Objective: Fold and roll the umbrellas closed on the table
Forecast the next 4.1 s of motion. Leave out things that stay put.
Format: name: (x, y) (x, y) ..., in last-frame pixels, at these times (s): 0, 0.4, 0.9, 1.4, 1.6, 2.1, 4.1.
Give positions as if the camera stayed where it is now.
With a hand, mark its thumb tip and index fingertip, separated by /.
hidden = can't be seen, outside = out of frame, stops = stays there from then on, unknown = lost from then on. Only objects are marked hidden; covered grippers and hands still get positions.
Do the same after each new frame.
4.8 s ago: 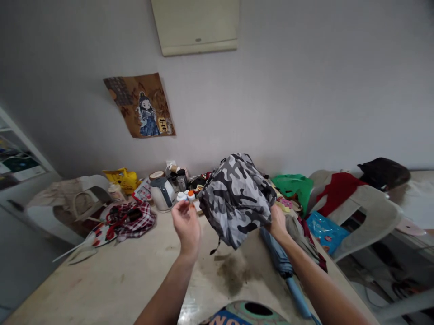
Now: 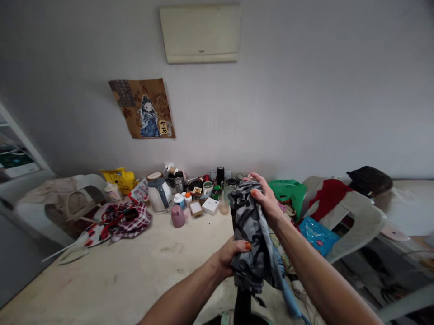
grey camouflage umbrella: (248, 242) (254, 239) (253, 240) (249, 237) (248, 246) (248, 247) (242, 231)
left hand: (248, 249)/(255, 250) (266, 251)/(265, 241) (261, 252)/(263, 243) (261, 248)/(258, 231) (255, 242)/(256, 228) (239, 244)/(261, 248) (241, 237)/(244, 235)
right hand: (254, 193)/(252, 174) (247, 198)/(255, 177) (251, 193)/(252, 181) (245, 199)/(250, 192) (243, 202)/(247, 196) (243, 205)/(243, 203) (205, 237)/(199, 208)

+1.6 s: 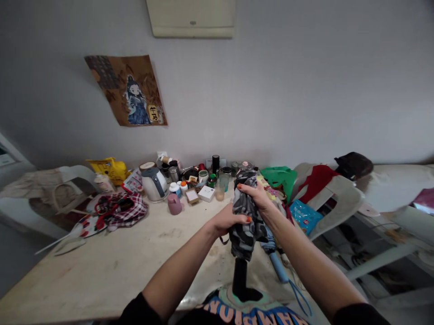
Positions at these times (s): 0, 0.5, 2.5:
grey camouflage umbrella: (244, 226) (244, 226) (238, 213)
left hand: (251, 222)/(251, 210) (236, 224)/(256, 226) (238, 218)/(240, 216)
right hand: (239, 186)/(243, 180) (240, 188)/(240, 187) (203, 219)/(196, 193)

